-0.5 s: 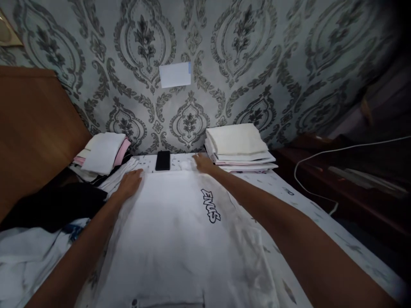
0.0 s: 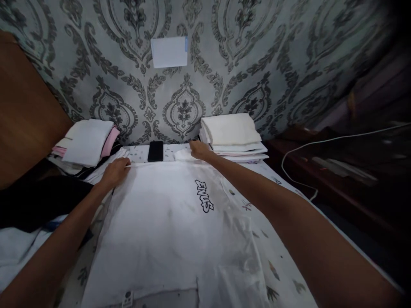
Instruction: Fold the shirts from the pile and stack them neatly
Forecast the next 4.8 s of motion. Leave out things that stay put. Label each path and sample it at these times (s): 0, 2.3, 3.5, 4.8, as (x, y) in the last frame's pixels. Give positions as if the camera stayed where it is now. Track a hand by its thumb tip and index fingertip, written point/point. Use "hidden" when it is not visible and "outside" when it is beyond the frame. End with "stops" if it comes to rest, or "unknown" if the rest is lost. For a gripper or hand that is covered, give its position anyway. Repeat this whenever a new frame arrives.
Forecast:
white T-shirt with black print: (170, 218) (172, 221) (172, 223) (180, 236)
right hand: (192, 151)/(190, 148) (201, 182)/(199, 174) (199, 185)/(198, 174) (220, 215)/(217, 211)

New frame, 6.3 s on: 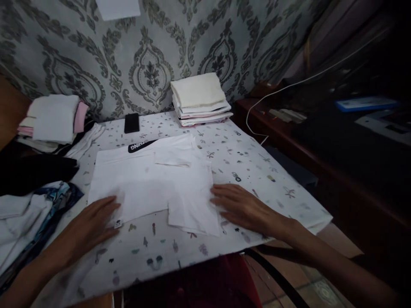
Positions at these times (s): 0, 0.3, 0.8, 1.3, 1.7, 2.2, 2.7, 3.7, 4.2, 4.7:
white T-shirt with black print: (154, 181) (156, 180) (153, 164) (152, 164) (152, 165) (153, 162) stops
left hand: (113, 226)/(120, 204) (99, 227)/(110, 217) (105, 174)/(102, 176) (104, 175)/(101, 178) (109, 172)/(105, 177) (107, 170)/(102, 175) (104, 170)/(100, 170) (105, 173)/(102, 171) (97, 176)/(94, 179) (97, 175)/(95, 179)
right hand: (222, 211)/(209, 202) (214, 211)/(206, 213) (189, 146)/(194, 149) (190, 147)/(193, 155) (184, 143)/(186, 145) (187, 140)/(186, 143) (170, 151)/(165, 147) (171, 154)/(168, 146) (196, 153)/(191, 148) (208, 164)/(208, 165)

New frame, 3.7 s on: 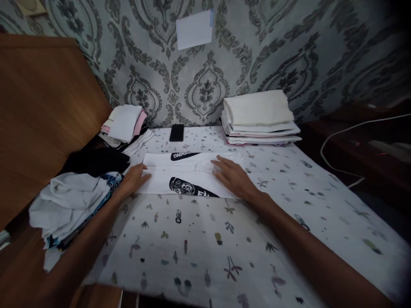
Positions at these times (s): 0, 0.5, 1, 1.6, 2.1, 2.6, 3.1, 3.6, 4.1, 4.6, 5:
left hand: (149, 174)/(147, 171) (144, 175)/(140, 177) (143, 174)/(140, 177) (145, 175)/(142, 177) (146, 174)/(142, 167) (146, 177)/(143, 175) (206, 162)/(204, 162) (208, 161)/(208, 157) (190, 173)/(187, 160) (148, 169)/(146, 160) (151, 152)/(151, 146)
right hand: (215, 172)/(211, 162) (246, 178)/(239, 170) (261, 195)/(260, 197) (255, 190)/(258, 193) (254, 187)/(255, 191) (258, 191)/(252, 184) (223, 181)/(220, 169) (224, 177)/(220, 169) (216, 173)/(213, 164) (210, 172)/(207, 165) (147, 186)/(149, 172)

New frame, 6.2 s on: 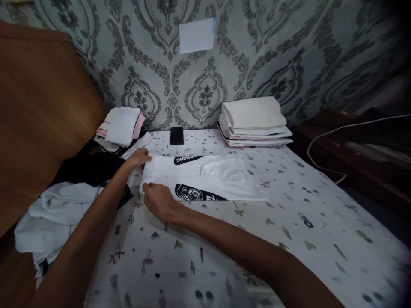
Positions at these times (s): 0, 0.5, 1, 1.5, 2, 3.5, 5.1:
white T-shirt with black print: (196, 176) (210, 177) (213, 177) (213, 177) (215, 173) (215, 173) (214, 178)
left hand: (150, 158)/(149, 156) (196, 151)/(192, 151) (197, 157)/(197, 155) (197, 156)/(197, 151) (204, 186)/(205, 173) (187, 151)/(187, 155) (172, 204)/(178, 201)
right hand: (149, 194)/(144, 193) (204, 195)/(202, 191) (209, 199)/(204, 191) (207, 197)/(204, 188) (208, 181)/(202, 174) (187, 170)/(191, 158) (181, 189)/(181, 176)

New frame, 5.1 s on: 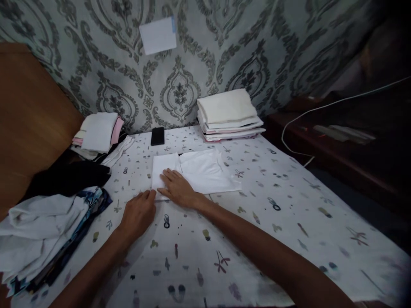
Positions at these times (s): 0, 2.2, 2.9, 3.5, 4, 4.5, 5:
white T-shirt with black print: (190, 174) (214, 170) (211, 165) (209, 174) stops
left hand: (149, 203)/(155, 200) (210, 156)/(209, 153) (223, 189)/(223, 174) (197, 154)/(198, 153) (199, 150)/(192, 150) (183, 141)/(182, 145) (200, 191)/(202, 188)
right hand: (157, 188)/(159, 176) (230, 151)/(216, 154) (219, 161)/(213, 154) (204, 154)/(204, 147) (199, 158)/(202, 151) stops

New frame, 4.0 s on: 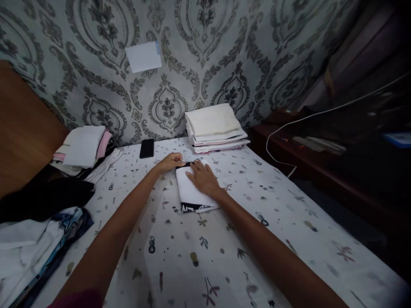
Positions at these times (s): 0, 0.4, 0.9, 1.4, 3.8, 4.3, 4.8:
white T-shirt with black print: (195, 189) (195, 189) (196, 187) (198, 186) (237, 162) stops
plain white shirt: (27, 250) (27, 250) (27, 250) (27, 250) hidden (28, 178) (178, 217)
left hand: (186, 164)/(180, 163) (170, 155)/(170, 159) (187, 207)/(190, 204) (187, 200)/(178, 189) unknown
right hand: (187, 172)/(190, 163) (186, 172)/(190, 164) (187, 172)/(189, 164) (196, 165)/(196, 159) unknown

